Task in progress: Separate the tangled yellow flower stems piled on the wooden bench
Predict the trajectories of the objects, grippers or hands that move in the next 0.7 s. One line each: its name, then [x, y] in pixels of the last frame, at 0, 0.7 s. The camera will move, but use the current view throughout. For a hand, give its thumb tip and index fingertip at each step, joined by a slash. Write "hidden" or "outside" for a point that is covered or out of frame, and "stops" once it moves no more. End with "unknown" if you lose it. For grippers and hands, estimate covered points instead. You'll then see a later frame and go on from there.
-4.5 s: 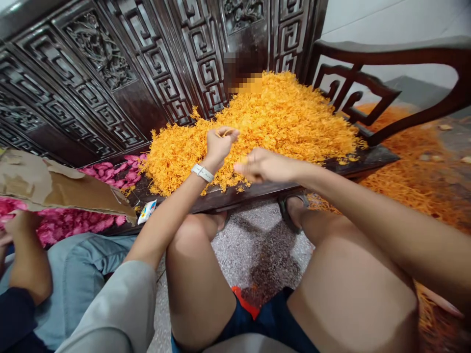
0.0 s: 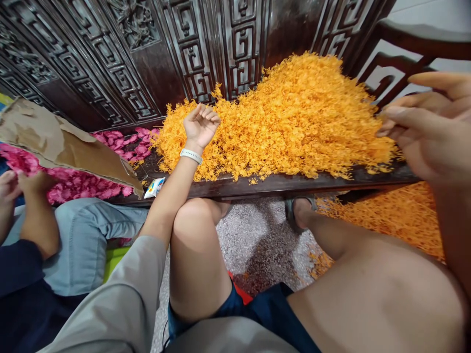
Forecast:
left hand: [198, 99]/[205, 109] [186, 109]/[191, 126]
right hand: [376, 118]/[405, 84] [320, 147]/[319, 134]

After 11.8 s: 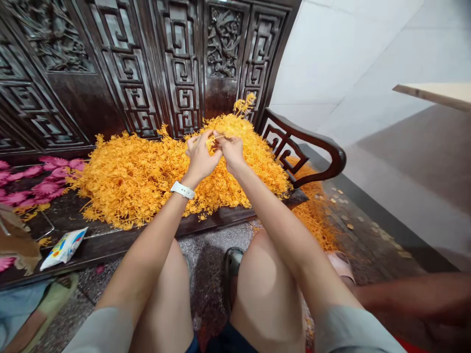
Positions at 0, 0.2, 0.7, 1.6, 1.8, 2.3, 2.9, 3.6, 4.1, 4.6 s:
yellow flower stem: [216, 139] [204, 140] [200, 138] [203, 130] [203, 132] [198, 133] [192, 135] [205, 144] [200, 140] [209, 152]
left hand: [216, 150]/[213, 130] [213, 136]/[211, 135] [194, 122]/[201, 129] [204, 126]/[206, 134] [197, 125]/[199, 137] unknown
right hand: [213, 128]/[217, 137] [211, 129]/[213, 136] [209, 130]/[216, 127] [213, 135]/[216, 131] [208, 137]/[215, 149] [188, 141]/[190, 158] [225, 134]/[228, 133] [211, 148]/[225, 156] [225, 139]/[224, 139] [215, 149]/[228, 158]

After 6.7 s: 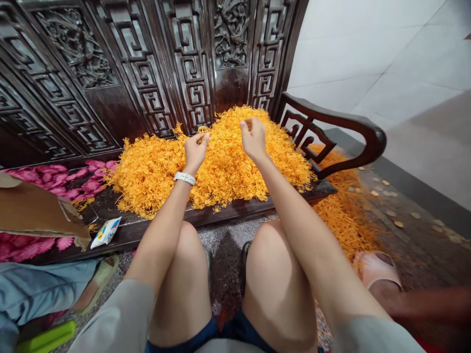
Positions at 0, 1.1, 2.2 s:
yellow flower stem: [204, 132] [203, 117] hidden
left hand: [208, 134]/[210, 139] [204, 127]/[209, 131] [190, 123]/[203, 132]

